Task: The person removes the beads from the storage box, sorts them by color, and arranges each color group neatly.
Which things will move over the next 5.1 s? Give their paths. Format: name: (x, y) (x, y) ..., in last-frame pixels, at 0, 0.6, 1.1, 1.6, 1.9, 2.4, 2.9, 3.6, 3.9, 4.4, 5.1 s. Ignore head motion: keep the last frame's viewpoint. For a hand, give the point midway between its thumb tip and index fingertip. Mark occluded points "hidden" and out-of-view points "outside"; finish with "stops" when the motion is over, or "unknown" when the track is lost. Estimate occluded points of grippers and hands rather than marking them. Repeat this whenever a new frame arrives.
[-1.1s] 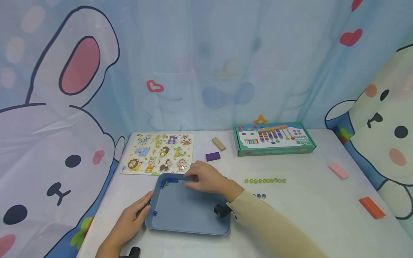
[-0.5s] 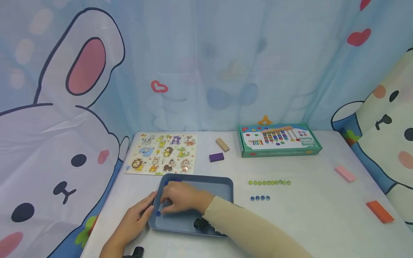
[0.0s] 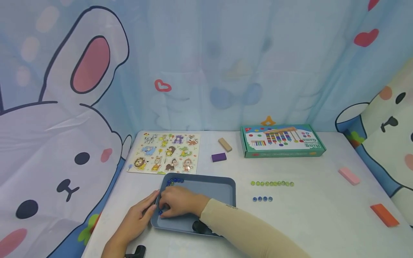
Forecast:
blue glass bead: (161, 212) (164, 207) (180, 192) (201, 183) (218, 179) (247, 178) (272, 180) (277, 198) stops
right hand: (167, 214) (171, 208) (187, 194) (208, 185) (224, 182) (253, 181) (278, 182) (284, 200) (282, 201) (281, 192) (222, 184)

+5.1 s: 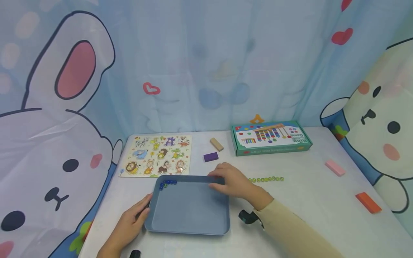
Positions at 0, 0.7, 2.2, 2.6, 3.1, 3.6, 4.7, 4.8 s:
green glass bead: (166, 186) (166, 186) hidden (171, 187) (191, 178) (222, 169) (282, 172) (283, 173)
right hand: (215, 183) (180, 191) (169, 193) (177, 187) (197, 179) (227, 170) (287, 173) (289, 174)

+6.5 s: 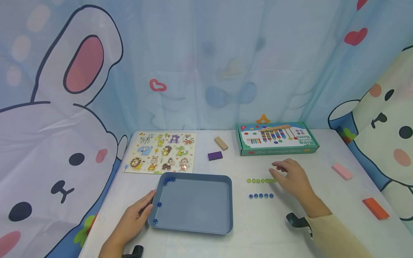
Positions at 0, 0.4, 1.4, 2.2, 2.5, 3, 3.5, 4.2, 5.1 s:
blue glass bead: (159, 204) (159, 204) (159, 204) (160, 203) (160, 202) (167, 192) (195, 179) (241, 172) (276, 188)
right hand: (277, 168) (241, 165) (171, 197) (166, 205) (167, 203) (174, 193) (201, 181) (247, 175) (281, 190)

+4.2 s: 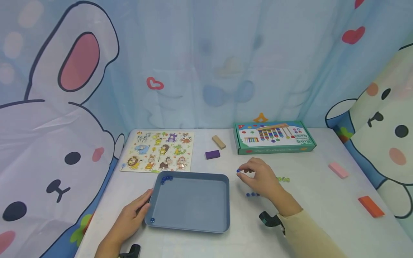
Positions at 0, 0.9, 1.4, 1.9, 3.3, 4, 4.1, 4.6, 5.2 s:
blue glass bead: (238, 171) (273, 187) (274, 193) stops
blue glass bead: (152, 220) (152, 220) (152, 220) (152, 220) (152, 220) (152, 220) (152, 220) (153, 220) (158, 213)
right hand: (244, 173) (278, 189) (279, 195) (280, 192) (189, 183) (164, 207) (163, 211) (161, 221) (165, 213)

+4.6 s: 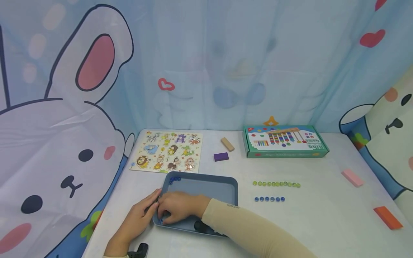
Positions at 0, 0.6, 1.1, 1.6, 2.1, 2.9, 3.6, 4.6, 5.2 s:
blue glass bead: (161, 219) (166, 213) (177, 199) (199, 185) (226, 180) (284, 187) (287, 198) hidden (287, 198)
right hand: (168, 221) (172, 214) (184, 201) (206, 188) (233, 183) (290, 189) (293, 199) (268, 180) (206, 186)

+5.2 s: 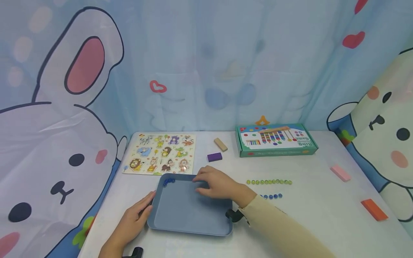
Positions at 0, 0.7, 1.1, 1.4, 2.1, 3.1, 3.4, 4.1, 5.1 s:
blue glass bead: hidden hidden hidden (163, 194) (168, 189) (223, 171) (244, 170) (278, 183) (285, 195)
right hand: (201, 187) (177, 191) (171, 192) (168, 195) (174, 190) (228, 174) (250, 172) (283, 185) (290, 197)

